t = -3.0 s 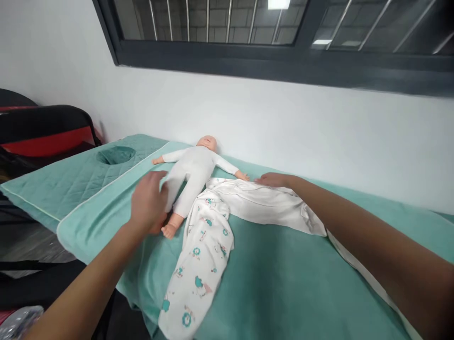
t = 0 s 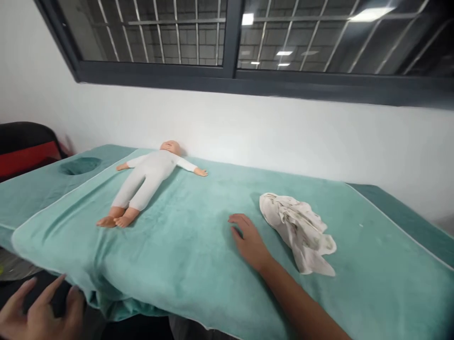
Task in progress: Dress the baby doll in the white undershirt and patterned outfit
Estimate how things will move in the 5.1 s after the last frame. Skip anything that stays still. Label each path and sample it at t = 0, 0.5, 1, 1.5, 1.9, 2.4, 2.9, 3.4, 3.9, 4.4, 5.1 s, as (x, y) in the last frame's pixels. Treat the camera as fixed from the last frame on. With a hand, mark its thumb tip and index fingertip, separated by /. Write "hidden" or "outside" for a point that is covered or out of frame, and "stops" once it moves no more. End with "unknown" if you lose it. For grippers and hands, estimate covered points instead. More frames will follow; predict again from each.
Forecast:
white long-sleeved baby undershirt: (284, 215) (287, 221) (290, 214) (291, 224) (271, 216) (263, 182) (280, 246) (271, 248) (249, 210) (227, 216) (219, 212)
cream baby garment with small print: (312, 241) (312, 241) (312, 241) (331, 220) (341, 232) stops
right hand: (233, 228)/(226, 224) (285, 222)/(289, 216) (265, 203)/(262, 203) (329, 220)/(328, 207) (299, 216)/(295, 212) (321, 167)/(308, 156) (296, 205)/(284, 201) (282, 215)/(275, 198) (291, 187)/(300, 200) (271, 183)/(277, 193) (224, 195)/(226, 191)

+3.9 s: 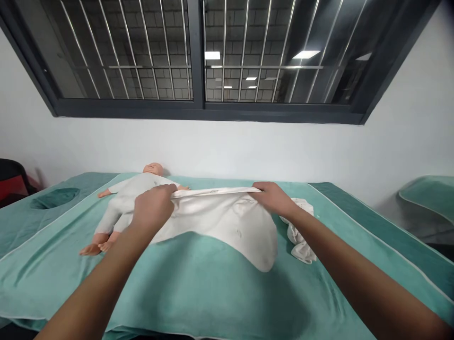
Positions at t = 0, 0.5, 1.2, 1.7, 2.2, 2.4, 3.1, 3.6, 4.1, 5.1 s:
white long-sleeved baby undershirt: (220, 213) (204, 221) (201, 221) (207, 213) (207, 217) (206, 216) (202, 217) (201, 214) (196, 215) (194, 217)
left hand: (163, 200)/(174, 199) (154, 196)/(157, 200) (195, 209)/(198, 208) (194, 203)/(193, 192) (197, 204)/(192, 195) (197, 203)/(192, 196) (197, 209)/(195, 202) (192, 223)/(194, 217) (157, 209)/(159, 207) (160, 211)/(160, 207)
right hand: (250, 191)/(257, 200) (239, 190)/(245, 198) (207, 207)/(209, 203) (224, 203)/(220, 192) (217, 203)/(219, 197) (216, 202)/(220, 198) (202, 212)/(205, 203) (197, 231)/(197, 217) (197, 232)/(196, 219) (187, 204)/(196, 196)

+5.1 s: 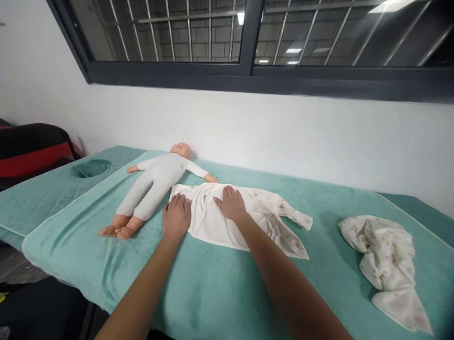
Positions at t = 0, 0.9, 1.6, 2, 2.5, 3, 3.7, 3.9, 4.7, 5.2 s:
white long-sleeved baby undershirt: (226, 216) (229, 217) (236, 217) (237, 217) (237, 219) (233, 218) (234, 217) (234, 217) (235, 217) (243, 216)
right hand: (215, 198)/(225, 188) (217, 244)/(214, 223) (278, 213)/(273, 209) (279, 195)/(278, 195) (284, 192)/(283, 191) (290, 209)/(301, 213) (302, 197)/(303, 194) (301, 204)/(310, 210) (313, 199)/(317, 196) (317, 200)/(315, 191)

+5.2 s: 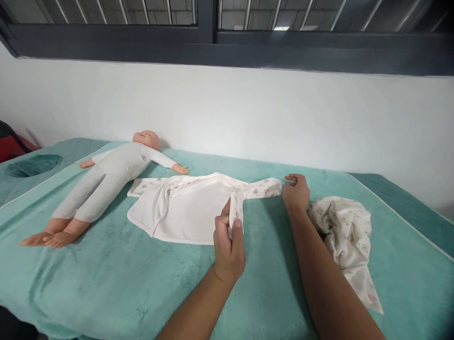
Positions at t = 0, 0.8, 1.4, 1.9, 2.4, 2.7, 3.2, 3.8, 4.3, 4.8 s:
white long-sleeved baby undershirt: (197, 208) (198, 209) (201, 210) (202, 210) (203, 210) (204, 210) (214, 212) (208, 210) (208, 209) (205, 208)
left hand: (236, 223)/(239, 219) (239, 225)/(242, 221) (258, 237)/(260, 244) (269, 240)/(269, 246) (269, 239)/(269, 244) (274, 242)/(277, 247) (202, 190)/(205, 187) (201, 187)/(196, 177) (201, 186)/(196, 176) (197, 185)/(192, 176)
right hand: (286, 184)/(286, 175) (262, 189)/(261, 182) (252, 184)/(246, 184) (237, 207)/(239, 201) (246, 182)/(244, 185) (245, 185)/(248, 189) (245, 183)/(241, 177) (208, 191)/(219, 183) (216, 185)/(221, 177) (205, 193)/(211, 182)

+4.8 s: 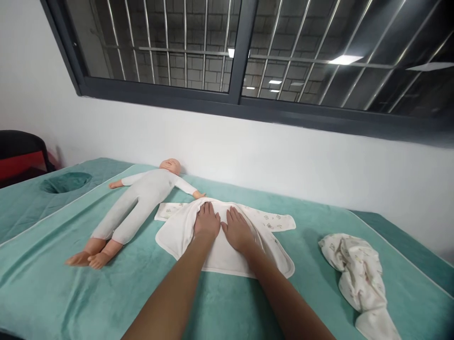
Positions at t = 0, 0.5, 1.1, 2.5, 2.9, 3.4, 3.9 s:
left hand: (216, 213)/(211, 203) (214, 214)/(211, 204) (207, 225)/(206, 213) (211, 224)/(209, 212) (214, 215)/(209, 204) (214, 215)/(210, 205) (214, 225)/(207, 213)
right hand: (224, 222)/(228, 211) (219, 216)/(220, 208) (211, 215)/(209, 206) (230, 231)/(238, 219) (230, 219)/(239, 209) (231, 217)/(239, 209) (225, 228)/(233, 216)

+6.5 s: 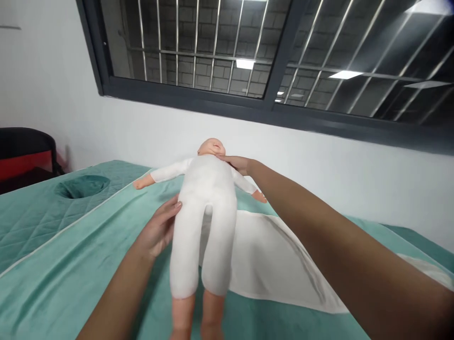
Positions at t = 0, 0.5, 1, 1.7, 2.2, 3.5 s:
white long-sleeved baby undershirt: (259, 257) (259, 257) (259, 257) (249, 257) (243, 259) (240, 258)
baby doll with white cloth body: (209, 187) (283, 226) (280, 235) (277, 234) (278, 232) (275, 231)
left hand: (185, 204)/(192, 193) (277, 240)/(271, 228) (265, 234)/(266, 235) (240, 237)/(248, 232) (218, 221)/(221, 218) (231, 217)/(235, 218)
right hand: (215, 157)/(212, 164) (275, 190)/(267, 193) (275, 203)/(278, 197) (232, 216)/(233, 211) (233, 226)/(234, 224) (232, 218)/(231, 216)

